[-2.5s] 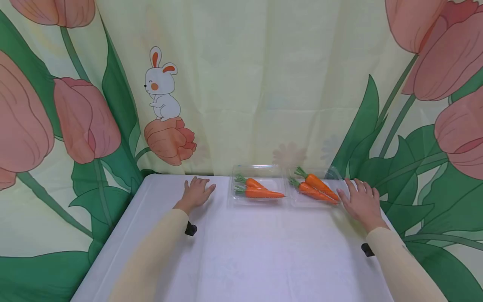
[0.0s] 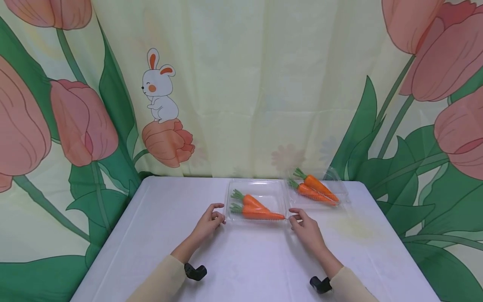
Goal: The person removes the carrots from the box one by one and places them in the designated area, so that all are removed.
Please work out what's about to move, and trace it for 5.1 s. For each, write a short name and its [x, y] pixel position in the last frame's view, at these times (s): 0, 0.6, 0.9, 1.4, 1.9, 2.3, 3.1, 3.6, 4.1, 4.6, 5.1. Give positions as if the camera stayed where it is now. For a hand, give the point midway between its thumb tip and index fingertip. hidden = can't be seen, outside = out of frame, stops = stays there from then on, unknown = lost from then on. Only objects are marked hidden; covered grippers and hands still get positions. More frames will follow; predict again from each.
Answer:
clear plastic clamshell box: [257, 206] [257, 211] [258, 216] [259, 221] stops
orange toy carrot: [259, 214] [259, 221] [259, 226] [261, 231] stops
orange toy carrot: [254, 205] [255, 211] [255, 215] [256, 220] stops
left hand: [226, 212] [225, 220] [227, 227] [228, 233] [228, 235] [229, 236] [230, 243] stops
right hand: [293, 215] [293, 225] [293, 231] [296, 236] [297, 237] [297, 237] [297, 240] [297, 241] [297, 241] [297, 241] [296, 245]

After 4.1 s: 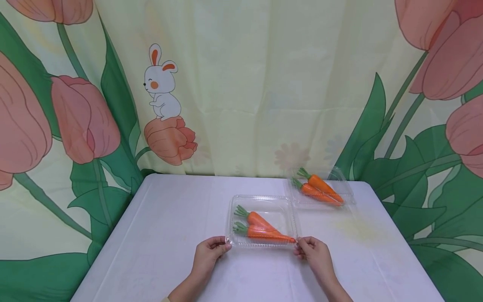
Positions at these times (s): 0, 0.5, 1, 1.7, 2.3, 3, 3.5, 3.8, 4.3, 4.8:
left hand: [232, 244] [232, 244] [231, 242] [231, 244] [231, 245] [226, 244] [227, 218] stops

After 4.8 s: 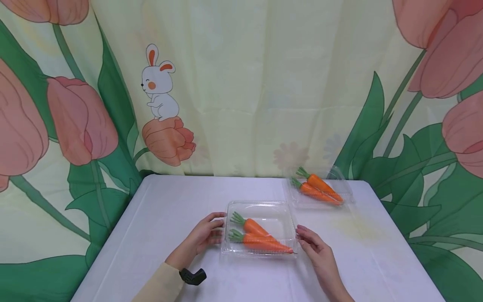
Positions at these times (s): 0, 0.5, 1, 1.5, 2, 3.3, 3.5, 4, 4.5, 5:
right hand: [300, 235] [304, 228] [302, 221] [308, 205] [313, 184] [288, 184] [288, 185] [286, 186] [274, 202] [265, 234]

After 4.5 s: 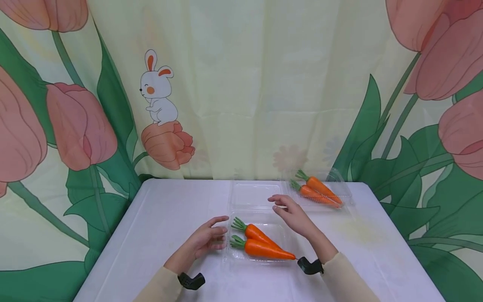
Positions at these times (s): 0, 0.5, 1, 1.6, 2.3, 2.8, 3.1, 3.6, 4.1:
orange toy carrot: [263, 249] [263, 249] [262, 249] [261, 248] [261, 247] [262, 240] [264, 228] [266, 222] [271, 219]
right hand: [273, 205] [264, 237] [258, 252] [256, 251] [256, 250] [259, 240] [262, 226] [267, 218] [275, 212]

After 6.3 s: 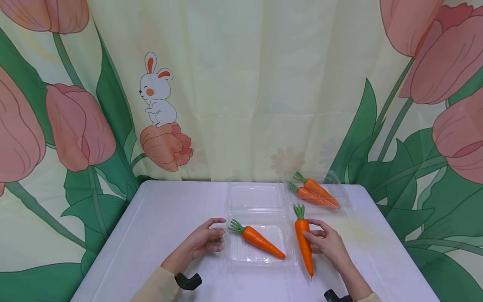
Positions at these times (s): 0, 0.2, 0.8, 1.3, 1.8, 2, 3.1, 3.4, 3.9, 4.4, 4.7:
orange toy carrot: [304, 240] [305, 241] [310, 245] [311, 247] [312, 247] [304, 249] stops
right hand: [308, 228] [309, 229] [313, 233] [315, 235] [316, 236] [317, 236] [310, 229] [305, 225] [295, 222] [284, 220] [279, 222]

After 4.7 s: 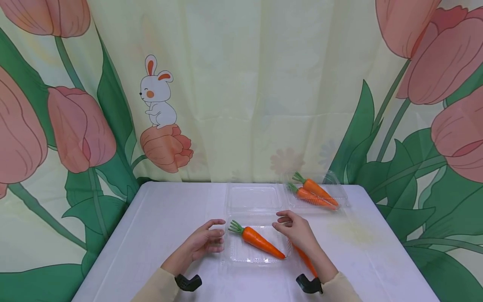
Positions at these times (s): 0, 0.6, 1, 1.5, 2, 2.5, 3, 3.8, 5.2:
orange toy carrot: [257, 240] [257, 240] [257, 240] [256, 240] [256, 240] [256, 240] [256, 239] [258, 229] [271, 223]
right hand: [278, 222] [268, 227] [263, 233] [259, 242] [259, 244] [259, 243] [258, 242] [261, 232] [278, 220]

